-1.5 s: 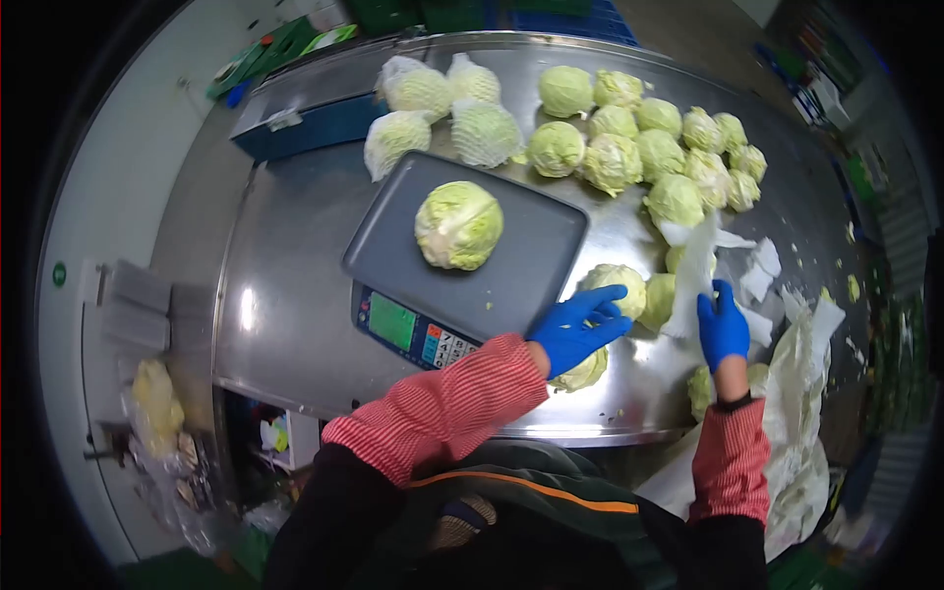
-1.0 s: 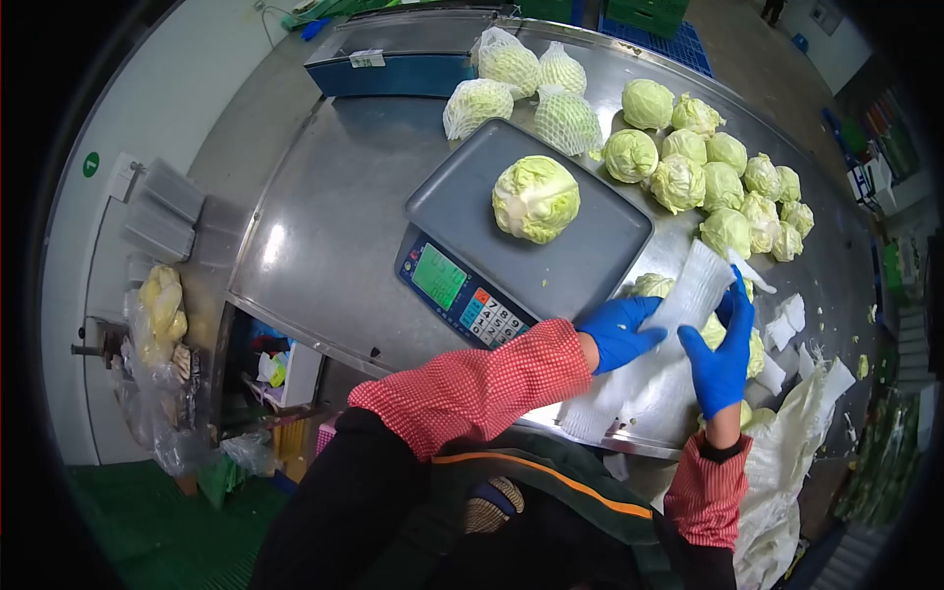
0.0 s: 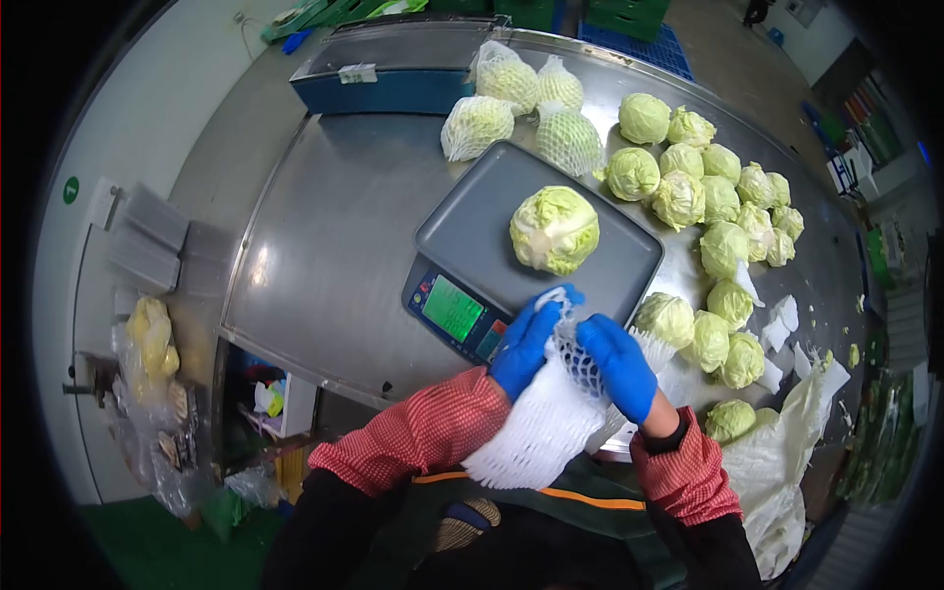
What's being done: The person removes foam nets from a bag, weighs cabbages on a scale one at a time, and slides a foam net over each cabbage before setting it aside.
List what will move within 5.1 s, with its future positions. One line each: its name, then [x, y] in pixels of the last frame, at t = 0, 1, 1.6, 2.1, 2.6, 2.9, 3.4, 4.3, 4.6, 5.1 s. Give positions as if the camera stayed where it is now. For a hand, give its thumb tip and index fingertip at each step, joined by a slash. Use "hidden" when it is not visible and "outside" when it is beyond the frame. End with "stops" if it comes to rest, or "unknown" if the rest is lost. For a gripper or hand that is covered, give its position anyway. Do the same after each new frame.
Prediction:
green cabbage: [555, 230] [555, 222] [547, 381] [400, 171] [414, 143] stops
green cabbage: [631, 174] [631, 174] [631, 174] [631, 174] [627, 162] [629, 162] [646, 169] [653, 144] [611, 220] [630, 193]
white foam net: [546, 406] [560, 225] [542, 368] [404, 178] [415, 141] stops
white foam net: [746, 283] [746, 283] [746, 283] [746, 283] [746, 283] [746, 283] [746, 283] [746, 283] [746, 283] [727, 264]
left hand: [549, 308]/[567, 295] [509, 198]/[511, 206] [498, 291]/[534, 298] [396, 157]/[417, 148] [407, 139]/[384, 135] [416, 138]/[398, 111] [591, 157]/[585, 139] [650, 134]/[629, 124] [607, 222]/[582, 185] [732, 265]/[734, 212]
right hand: [572, 353]/[568, 340] [600, 219]/[598, 203] [589, 328]/[560, 318] [524, 194]/[533, 181] [617, 170]/[640, 141] [643, 150]/[666, 128] [646, 187]/[664, 185] [656, 162]/[677, 163] [672, 251]/[695, 224] [760, 255]/[772, 228]

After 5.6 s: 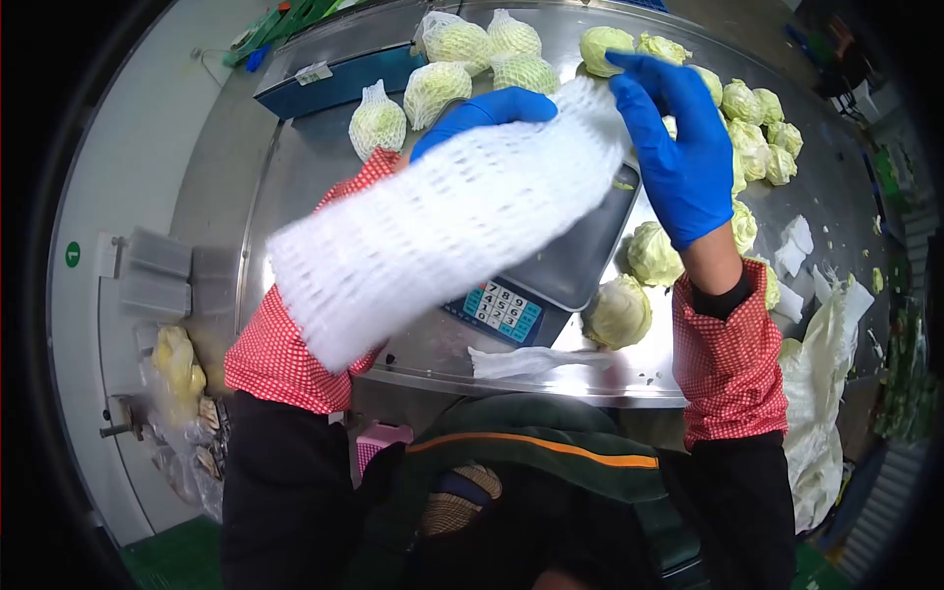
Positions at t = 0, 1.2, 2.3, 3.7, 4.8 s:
green cabbage: [561, 112] [561, 112] [348, 153] [366, 175] [366, 175]
pale green cabbage: [662, 126] [662, 126] [662, 126] [562, 164] [540, 185]
white foam net: [450, 221] [570, 180] [346, 160] [366, 174] [366, 174]
white foam net: [789, 302] [789, 302] [789, 302] [789, 302] [628, 290]
left hand: [539, 109]/[590, 142] [520, 159]/[511, 153] [326, 153]/[352, 138] [542, 128]/[561, 128] [693, 240]/[685, 223]
right hand: [614, 97]/[620, 83] [634, 166]/[630, 166] [446, 119]/[460, 125] [586, 188]/[626, 131] [701, 282]/[703, 275]

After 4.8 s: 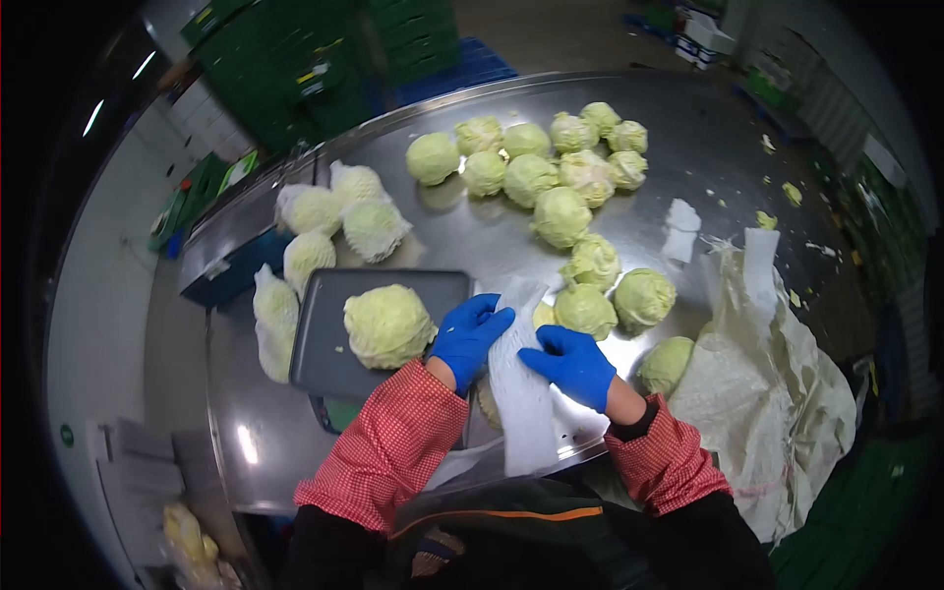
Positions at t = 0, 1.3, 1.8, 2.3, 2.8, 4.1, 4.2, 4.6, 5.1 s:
pale green cabbage: [388, 326] [388, 326] [391, 361] [325, 357] [235, 349] [245, 305] stops
white foam net: [519, 369] [452, 416] [402, 349] [326, 359] [234, 346] [241, 305] stops
white foam net: [680, 232] [680, 232] [680, 232] [680, 232] [680, 232] [684, 216] [682, 223] [522, 239] [382, 381]
left hand: [509, 318]/[505, 303] [373, 414]/[382, 402] [314, 330]/[351, 321] [263, 366]/[269, 346] [216, 359]/[236, 359] [476, 397]/[488, 384] [492, 388]/[505, 374] [506, 254]/[488, 192] [308, 279]/[337, 274]
right hand: [528, 351]/[539, 340] [433, 369]/[427, 360] [427, 292]/[419, 295] [334, 329]/[319, 341] [389, 332]/[397, 293] [670, 242]/[665, 228] [683, 248]/[680, 243] [549, 216]/[546, 186] [346, 260]/[352, 254]

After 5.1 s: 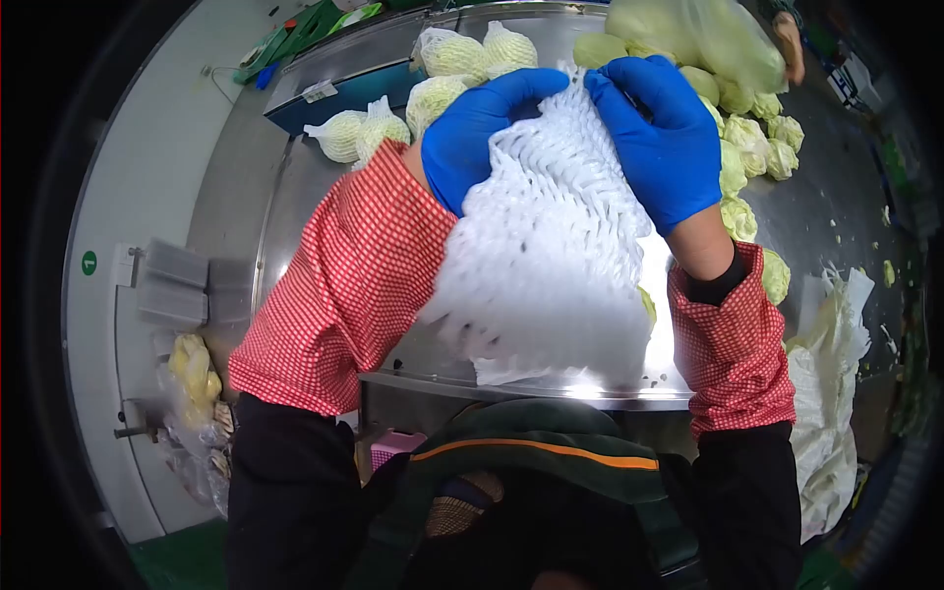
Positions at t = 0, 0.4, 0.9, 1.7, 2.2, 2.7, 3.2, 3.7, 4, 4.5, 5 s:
pale yellowish cabbage: [598, 207] [598, 207] [598, 207] [598, 207] [598, 207] [598, 207] [598, 207] [598, 207] [598, 207] [652, 230] [686, 346]
green cabbage: [759, 351] [759, 351] [759, 351] [759, 351] [771, 353] [750, 361] [672, 371] [383, 268] [292, 231] [334, 180] [334, 180]
white foam net: [546, 243] [494, 247] [560, 408] [739, 356] [742, 372] [741, 368] [666, 364] [379, 269] [291, 232] [334, 180] [334, 180]
left hand: [555, 79]/[584, 95] [471, 128]/[508, 129] [514, 392]/[535, 384] [718, 349]/[713, 345] [742, 340]/[736, 341] [731, 314]/[743, 318] [633, 289]/[652, 289] [315, 264]/[346, 232] [261, 226]/[285, 201] [379, 191]/[369, 172] [417, 216]/[394, 198]
right hand: [605, 85]/[611, 84] [517, 181]/[499, 179] [604, 406]/[589, 383] [787, 344]/[791, 331] [790, 365]/[791, 369] [808, 369]/[799, 363] [699, 327]/[673, 311] [418, 226]/[408, 218] [460, 223]/[480, 138] [657, 230]/[685, 191] [730, 318]/[760, 291]

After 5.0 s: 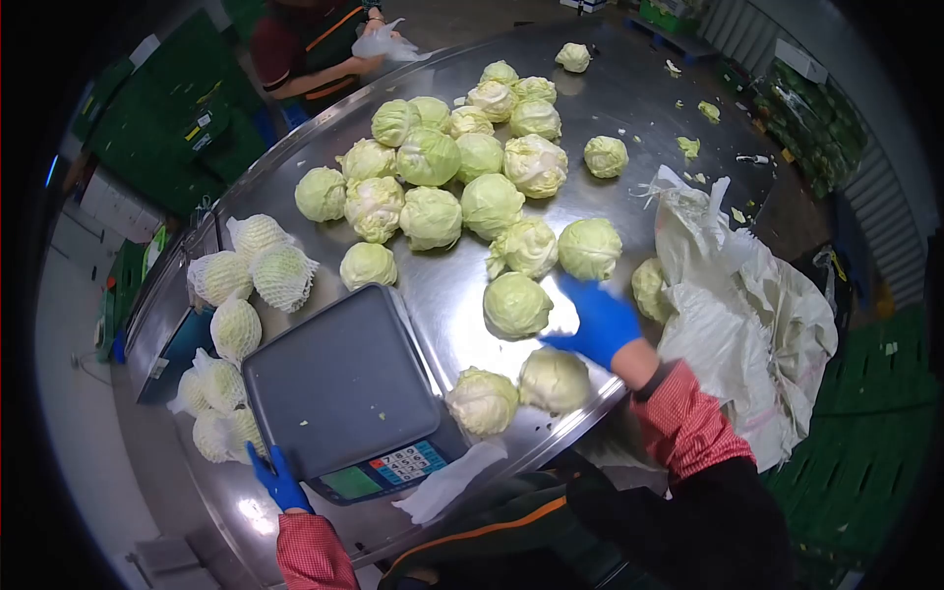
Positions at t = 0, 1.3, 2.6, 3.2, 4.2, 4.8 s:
green cabbage: [588, 249] [588, 249] [588, 249] [416, 362] [197, 414] [203, 388]
white foam net: hidden [698, 179] [497, 468] [409, 353] [206, 406] [204, 389]
left hand: [271, 449]/[251, 443] [493, 434]/[498, 412] [407, 454]/[435, 433] [312, 367]/[343, 359] [161, 430]/[171, 399] [223, 403]/[194, 388]
right hand: [551, 344]/[566, 290] [695, 181]/[735, 161] [485, 499]/[460, 484] [421, 323]/[414, 328] [283, 408]/[289, 376] [498, 220]/[537, 176]

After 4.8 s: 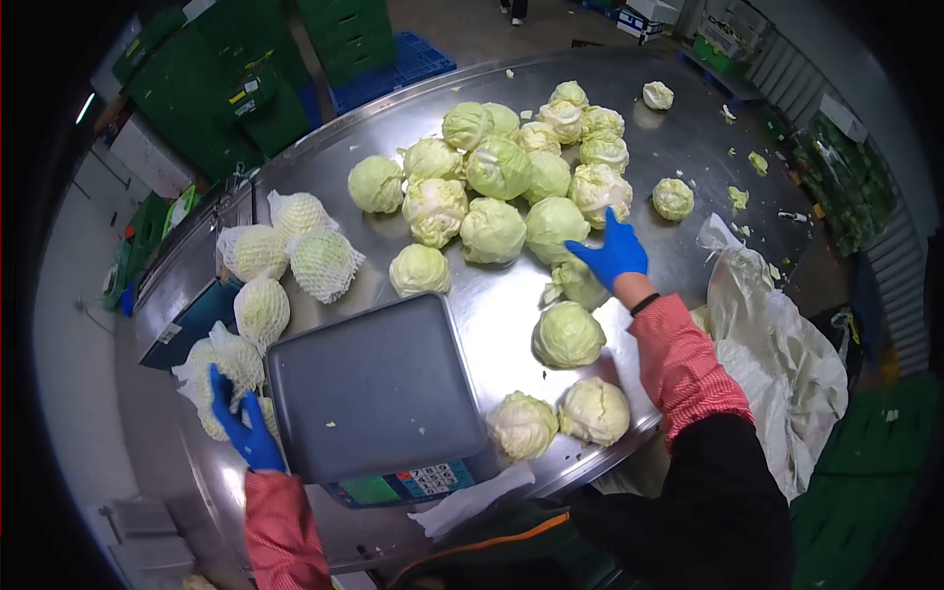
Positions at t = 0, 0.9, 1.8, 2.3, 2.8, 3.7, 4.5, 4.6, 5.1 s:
green cabbage: [556, 230] [390, 380] [416, 391] stops
white foam net: hidden hidden hidden [742, 361] [663, 363] [469, 521] [464, 549] [457, 523] [433, 422]
white woven sack: [774, 361] [774, 361] [814, 407] [768, 393] [770, 379] stops
left hand: [247, 395]/[216, 373] [518, 477]/[522, 450] [595, 417]/[604, 399] [581, 420]/[588, 407] [601, 431]/[602, 390] [488, 462]/[499, 458] [433, 470]/[455, 455] [453, 477]/[463, 457] [385, 435]/[373, 427]
right hand: [569, 248]/[611, 210] [411, 426]/[402, 323] [802, 311]/[817, 304] [741, 350]/[744, 339] [718, 401]/[737, 392] [503, 466]/[519, 452] [492, 534]/[478, 520] [504, 514]/[483, 495] [478, 375]/[472, 355]

